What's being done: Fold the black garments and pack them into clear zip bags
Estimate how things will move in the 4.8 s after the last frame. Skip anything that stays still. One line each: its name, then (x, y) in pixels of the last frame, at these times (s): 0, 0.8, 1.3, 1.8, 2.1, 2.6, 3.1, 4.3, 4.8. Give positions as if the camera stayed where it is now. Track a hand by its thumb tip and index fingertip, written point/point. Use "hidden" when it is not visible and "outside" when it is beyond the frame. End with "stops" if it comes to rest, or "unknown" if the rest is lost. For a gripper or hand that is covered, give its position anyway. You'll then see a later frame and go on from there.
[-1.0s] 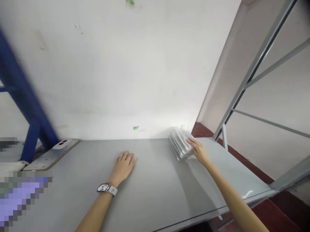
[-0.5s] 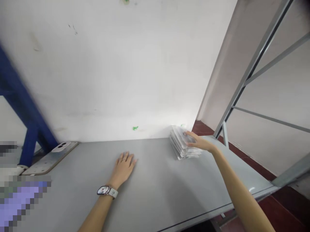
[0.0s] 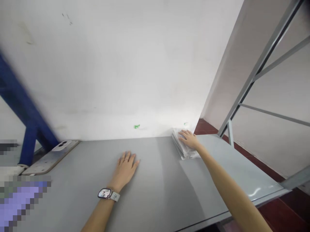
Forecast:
frosted clear zip bag: (186, 140) (186, 140) (186, 140) (186, 140) (186, 140) (192, 142) (136, 157) (132, 157) (143, 151)
left hand: (137, 161)/(135, 155) (144, 166)/(144, 157) (145, 166)/(145, 158) (144, 166)/(144, 158) (143, 164)/(143, 156) (142, 164)/(142, 153) (140, 163)/(146, 152) (150, 164)/(152, 165) (142, 158)/(142, 160)

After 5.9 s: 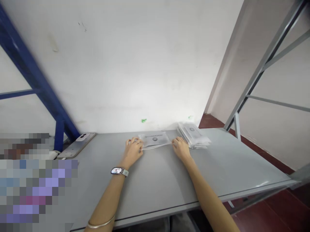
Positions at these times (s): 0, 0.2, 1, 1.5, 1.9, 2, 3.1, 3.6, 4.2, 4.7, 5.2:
frosted clear zip bag: (154, 140) (154, 140) (157, 139) (156, 141) (154, 152) (152, 154) (151, 157) (134, 154) (112, 151) (102, 145) (99, 146)
black garment: hidden hidden hidden hidden hidden (156, 155) (167, 155) (163, 153) (162, 150) stops
left hand: (140, 150)/(142, 151) (141, 149)/(143, 151) (151, 150)/(153, 152) (157, 155)/(158, 158) (149, 144)/(152, 141) (148, 144)/(151, 141) (151, 153)/(153, 145) (132, 151)/(134, 144) (121, 158)/(120, 149) (110, 149)/(112, 143) (137, 145)/(141, 136)
right hand: (174, 144)/(172, 142) (167, 148)/(163, 143) (165, 147)/(159, 146) (165, 149)/(157, 143) (162, 156)/(150, 154) (161, 156)/(149, 156) (163, 158)/(164, 157) (167, 157)/(159, 152) (162, 155)/(162, 151) (161, 152)/(162, 148) (167, 148)/(169, 144)

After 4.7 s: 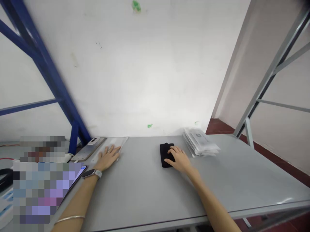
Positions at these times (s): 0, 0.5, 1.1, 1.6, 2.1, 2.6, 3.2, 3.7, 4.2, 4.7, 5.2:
black garment: (167, 155) (168, 154) (163, 156) (160, 158) (157, 159) (143, 167) (148, 166) (151, 182) (154, 155) (154, 153) (154, 151)
left hand: (119, 153)/(120, 147) (144, 150)/(148, 141) (137, 148)/(140, 144) (138, 147)/(141, 146) (135, 145)/(137, 145) (139, 154)/(138, 156) (130, 178)/(132, 176) (141, 183)/(141, 168) (147, 158)/(146, 148) (147, 156)/(147, 146) (152, 153)/(153, 143)
right hand: (167, 158)/(168, 154) (173, 154)/(175, 150) (152, 162)/(151, 153) (173, 153)/(175, 148) (161, 154)/(158, 147) (166, 147)/(160, 142) (190, 164)/(186, 162) (162, 178)/(161, 164) (163, 156)/(163, 147) unknown

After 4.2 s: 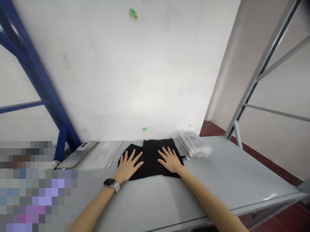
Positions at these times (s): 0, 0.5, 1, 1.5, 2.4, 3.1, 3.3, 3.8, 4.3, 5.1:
frosted clear zip bag: (195, 141) (195, 141) (195, 141) (180, 135) (149, 150) (148, 152) (140, 155) (149, 149) (149, 149) (152, 150)
left hand: (143, 163)/(142, 152) (142, 160)/(142, 150) (148, 157)/(148, 147) (148, 154)/(147, 140) (133, 152)/(141, 146) (146, 155)/(147, 146) (156, 159)/(157, 158) (138, 150)/(139, 153) (132, 150)/(132, 152) (142, 153)/(143, 155)

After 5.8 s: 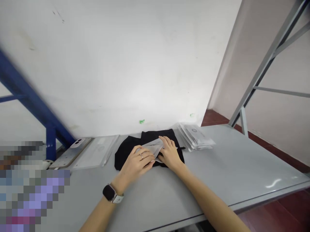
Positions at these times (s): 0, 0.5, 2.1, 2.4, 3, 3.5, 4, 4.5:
frosted clear zip bag: (153, 148) (151, 151) (102, 149) (101, 150) (98, 151) (95, 151) stops
black garment: (159, 157) (157, 154) (167, 146) (167, 146) (167, 146) (161, 149) (158, 148) (148, 150)
left hand: (153, 160)/(155, 161) (133, 159)/(151, 144) (89, 161)/(99, 147) (88, 162)/(98, 150) unknown
right hand: (160, 153)/(157, 150) (162, 149)/(157, 149) (174, 142)/(167, 137) (174, 142)/(167, 137) (174, 143)/(167, 137) (165, 146)/(153, 143) (167, 143)/(165, 144) (166, 147)/(165, 145)

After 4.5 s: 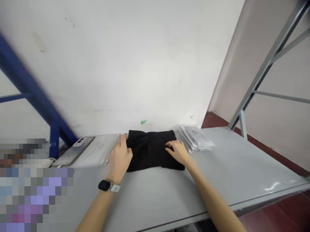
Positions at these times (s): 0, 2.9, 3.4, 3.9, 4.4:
frosted zip bag with black garment: (196, 135) (196, 135) (196, 135) (189, 130) (149, 145)
left hand: (127, 148)/(129, 136) (138, 152)/(136, 143) (144, 155)/(143, 145) (144, 154)/(142, 141) (134, 152)/(143, 144)
right hand: (168, 147)/(166, 146) (158, 151)/(157, 143) (181, 137)/(180, 126) (195, 133)/(190, 128) (161, 153)/(153, 150)

